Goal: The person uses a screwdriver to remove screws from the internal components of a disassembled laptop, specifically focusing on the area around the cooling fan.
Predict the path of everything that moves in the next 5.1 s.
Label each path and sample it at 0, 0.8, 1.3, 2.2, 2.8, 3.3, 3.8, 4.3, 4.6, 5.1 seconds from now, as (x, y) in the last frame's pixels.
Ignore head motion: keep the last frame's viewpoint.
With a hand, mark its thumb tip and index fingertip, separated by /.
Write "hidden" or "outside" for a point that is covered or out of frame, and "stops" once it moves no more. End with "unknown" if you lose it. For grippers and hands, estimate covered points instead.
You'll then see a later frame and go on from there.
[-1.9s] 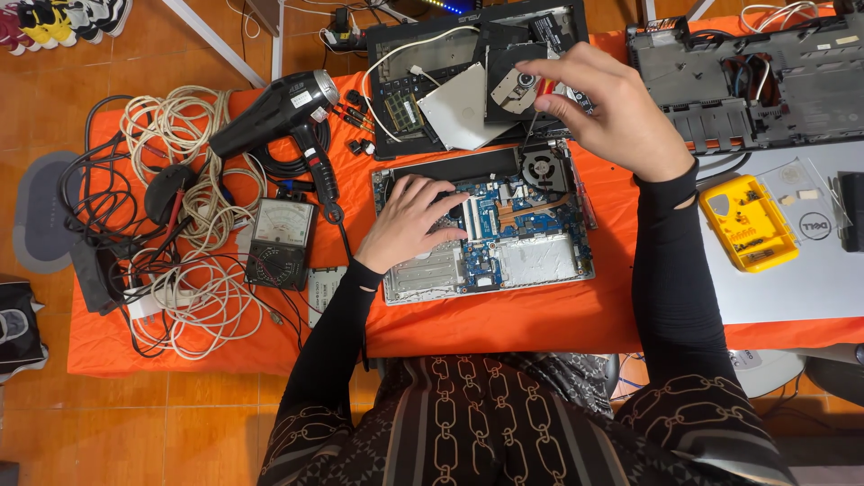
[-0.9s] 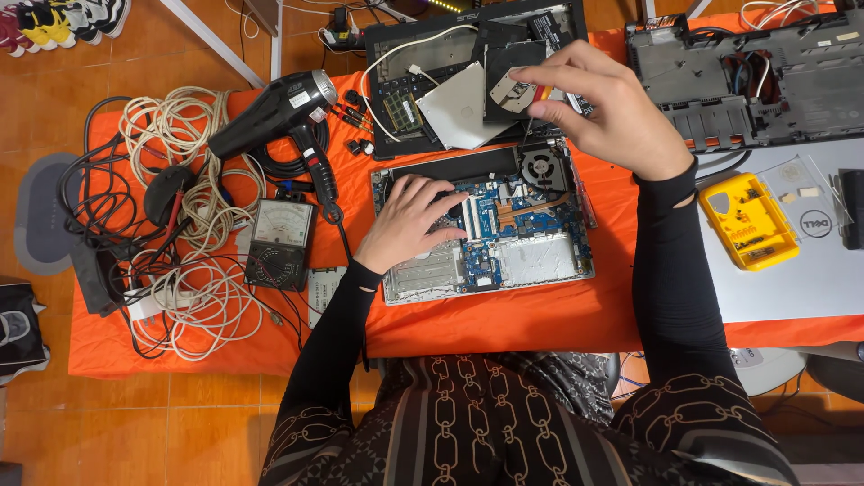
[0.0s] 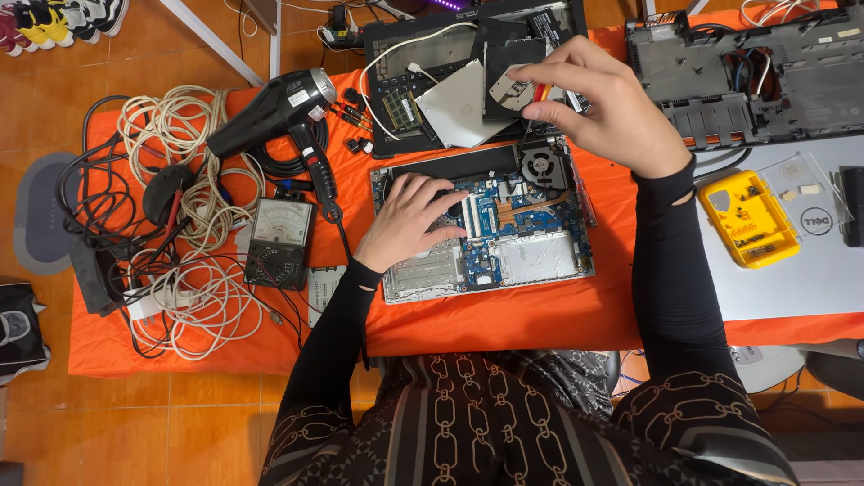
right hand: (529, 114)/(516, 74) (533, 105)/(520, 74) (539, 98)/(522, 62) (530, 112)/(518, 79) (528, 115)/(518, 83) (528, 114)/(515, 78) (537, 104)/(522, 73) (532, 111)/(514, 82) (533, 105)/(512, 84) (526, 121)/(510, 77)

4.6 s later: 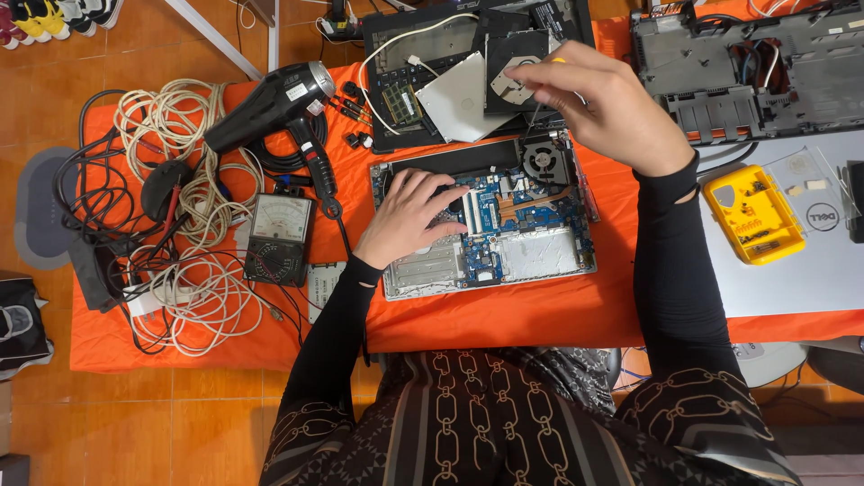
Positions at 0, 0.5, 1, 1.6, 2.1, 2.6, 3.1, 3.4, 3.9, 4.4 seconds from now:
small screwdriver with red and yellow handle: (545, 86) (541, 90) (539, 89) (549, 74) (536, 77) (537, 79) (530, 84) (526, 87) stops
left hand: (465, 233)/(466, 189) (464, 233)/(465, 189) (481, 230)/(476, 185) (555, 221)/(535, 175) (552, 210)/(537, 176) (551, 210)/(536, 180) (548, 209)/(535, 180) stops
right hand: (535, 97)/(513, 75) (526, 114)/(510, 68) (531, 102)/(518, 70) (534, 93)/(523, 52) (531, 90)/(511, 49) (529, 99)/(516, 50) (521, 106)/(510, 57) (520, 105)/(503, 61) (517, 104)/(499, 62) (516, 105)/(498, 72)

